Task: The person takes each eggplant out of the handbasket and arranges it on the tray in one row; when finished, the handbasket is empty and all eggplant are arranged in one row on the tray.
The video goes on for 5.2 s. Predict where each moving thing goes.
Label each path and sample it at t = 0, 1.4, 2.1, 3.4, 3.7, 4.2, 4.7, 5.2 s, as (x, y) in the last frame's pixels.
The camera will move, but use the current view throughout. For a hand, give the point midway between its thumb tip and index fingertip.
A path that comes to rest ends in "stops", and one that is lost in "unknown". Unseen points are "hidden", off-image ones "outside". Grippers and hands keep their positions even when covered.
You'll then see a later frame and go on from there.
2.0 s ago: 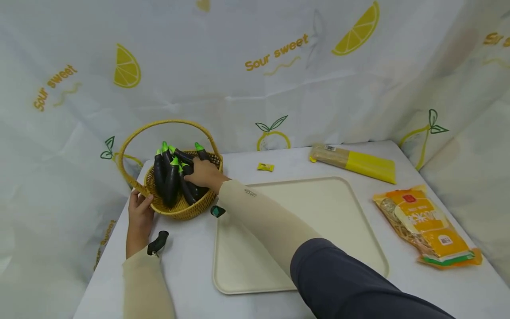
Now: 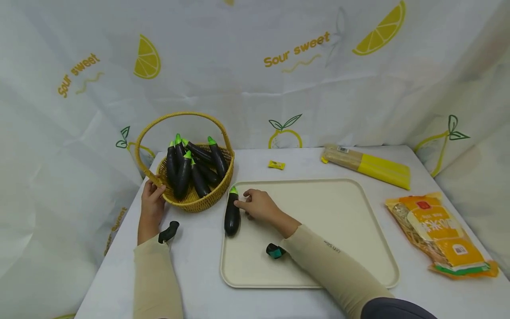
dark eggplant with green stem: (183, 177) (183, 179) (222, 179) (252, 217) stops
dark eggplant with green stem: (199, 180) (199, 180) (199, 180) (199, 180) (199, 180) (196, 180) (197, 176) (220, 161)
right hand: (245, 199) (188, 165) (228, 165) (250, 185) (210, 167) (198, 178) (203, 170) (223, 153)

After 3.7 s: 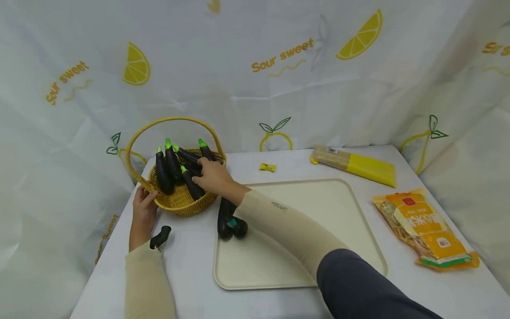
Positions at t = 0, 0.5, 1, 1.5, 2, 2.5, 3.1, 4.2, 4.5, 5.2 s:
dark eggplant with green stem: (192, 184) (188, 183) (189, 179) (210, 164) (247, 191) (253, 209) (251, 212) hidden hidden (250, 213)
purple eggplant with pale stem: (199, 175) (199, 175) (199, 175) (199, 175) (199, 175) (199, 175) (199, 175) (195, 179) (195, 180) (217, 170)
right hand: (202, 171) (190, 181) (195, 173) (214, 156) (250, 181) (254, 196) (255, 194) (197, 182) (197, 177) (222, 165)

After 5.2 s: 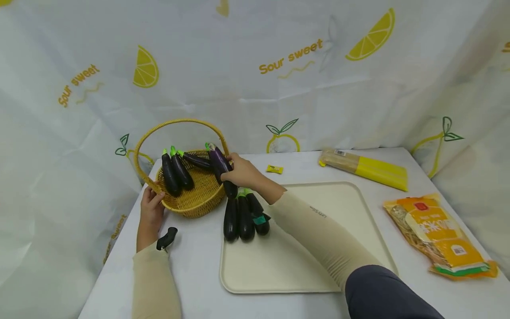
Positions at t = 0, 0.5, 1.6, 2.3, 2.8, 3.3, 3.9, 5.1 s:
purple eggplant with pale stem: (225, 172) (262, 191) (272, 215) (275, 208) (278, 200) stops
dark eggplant with green stem: (214, 161) (214, 161) (214, 161) (213, 159) (212, 160) (208, 161) (238, 170) (293, 213)
right hand: (229, 167) (267, 188) (278, 207) (217, 163) (216, 155) (211, 151) (240, 161) (294, 202)

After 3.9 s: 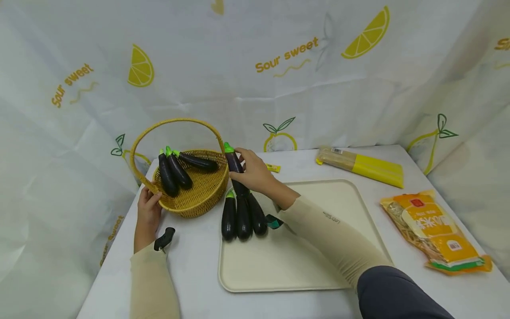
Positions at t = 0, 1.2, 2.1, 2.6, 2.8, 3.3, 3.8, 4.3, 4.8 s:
dark eggplant with green stem: (236, 170) (292, 212) (289, 215) stops
dark eggplant with green stem: (198, 161) (198, 161) (198, 161) (198, 161) (198, 161) (196, 161) (192, 160) (195, 169) (203, 186)
right hand: (237, 160) (292, 201) (292, 205) (292, 196) (282, 185) (211, 165) (202, 161) (207, 163) (202, 169)

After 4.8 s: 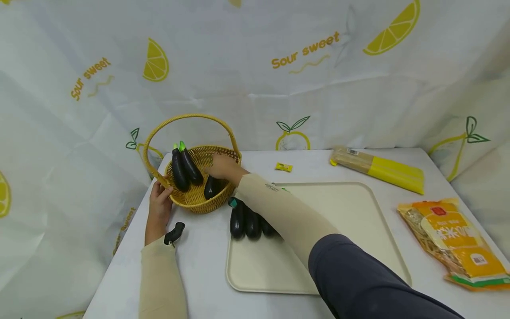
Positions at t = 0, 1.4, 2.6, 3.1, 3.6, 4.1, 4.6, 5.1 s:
dark eggplant with green stem: (214, 183) (246, 169) (313, 215) stops
right hand: (213, 166) (249, 162) (318, 205) (320, 196) (236, 168) (194, 169) (192, 168) (204, 163)

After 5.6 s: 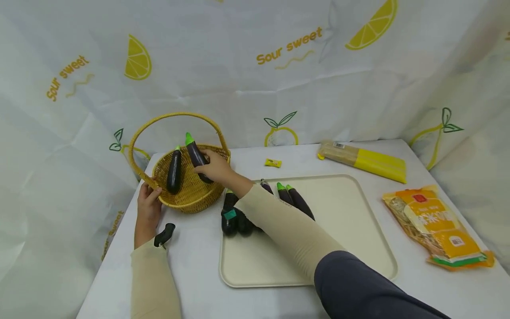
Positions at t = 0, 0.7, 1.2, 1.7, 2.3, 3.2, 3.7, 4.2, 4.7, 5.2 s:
dark eggplant with green stem: (198, 159) (251, 169) (302, 182) (315, 202) (315, 207) (315, 207) (315, 207) (315, 207) (315, 207) hidden
dark eggplant with green stem: (175, 171) (175, 171) (175, 171) (175, 171) (175, 171) (175, 171) (173, 171) (172, 167) (199, 161) (254, 165)
right hand: (202, 159) (256, 169) (311, 180) (326, 198) (302, 178) (186, 168) (180, 177) (179, 174) (207, 163) (262, 167)

